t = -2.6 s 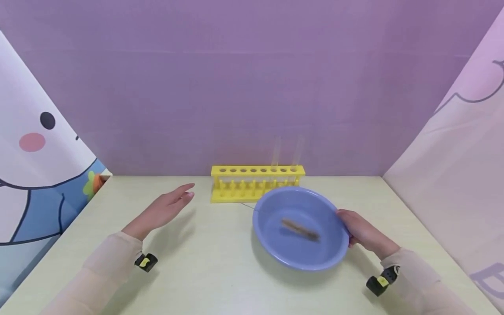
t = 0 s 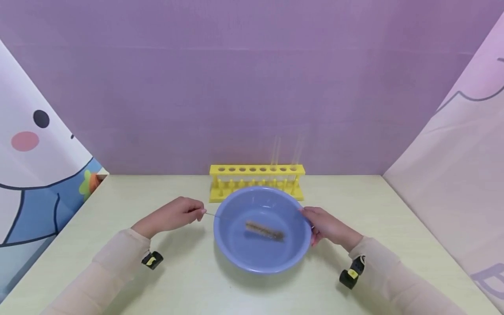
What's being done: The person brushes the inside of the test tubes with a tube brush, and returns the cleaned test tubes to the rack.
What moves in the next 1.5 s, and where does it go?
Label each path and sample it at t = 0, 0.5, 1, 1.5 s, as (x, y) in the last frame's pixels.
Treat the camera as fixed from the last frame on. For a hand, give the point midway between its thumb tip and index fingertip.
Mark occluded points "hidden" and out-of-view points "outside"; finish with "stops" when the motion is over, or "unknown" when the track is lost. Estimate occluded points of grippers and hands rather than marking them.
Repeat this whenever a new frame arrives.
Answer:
right hand: (296, 217) (301, 187) (302, 168) (296, 160)

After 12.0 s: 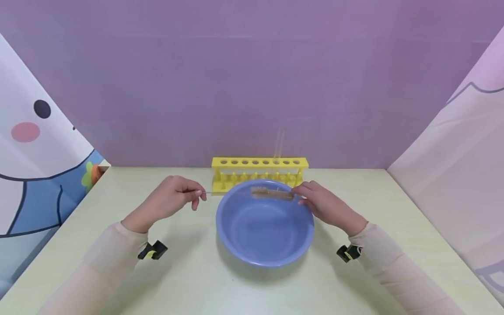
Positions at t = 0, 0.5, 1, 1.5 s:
left hand: (201, 197) (201, 197) (208, 194) (211, 196)

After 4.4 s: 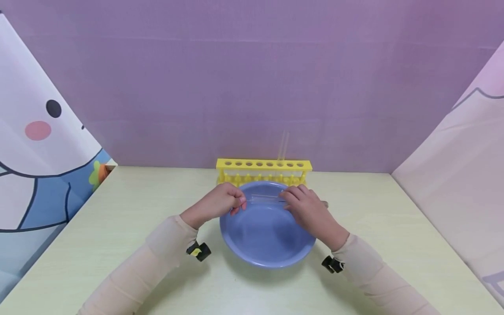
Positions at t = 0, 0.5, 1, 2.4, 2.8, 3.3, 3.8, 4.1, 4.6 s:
left hand: (240, 206) (241, 208) (241, 206) (234, 197) (234, 197) (231, 195) (228, 195) (227, 195) (221, 193)
right hand: (281, 204) (282, 204) (283, 203) (286, 200) (289, 202) stops

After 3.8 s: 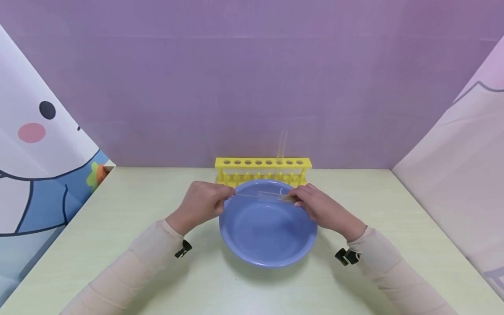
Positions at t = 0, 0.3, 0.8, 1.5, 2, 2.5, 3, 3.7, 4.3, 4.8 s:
wire-handled tube brush: (282, 199) (282, 199) (281, 199) (279, 200) (276, 198) (274, 199) (271, 198) (266, 199) (264, 199) (258, 200)
clear glass test tube: (294, 199) (295, 200) (295, 200) (298, 202) (298, 201) (299, 202) (302, 202) (305, 204) (308, 207) (312, 209)
left hand: (226, 195) (225, 195) (219, 194) (215, 193) (211, 193) (208, 193) (204, 192) (198, 191) (196, 189) (189, 189)
right hand: (290, 202) (291, 202) (291, 202) (294, 204) (295, 205) (298, 205) (299, 205) (302, 208) (306, 210) (310, 211)

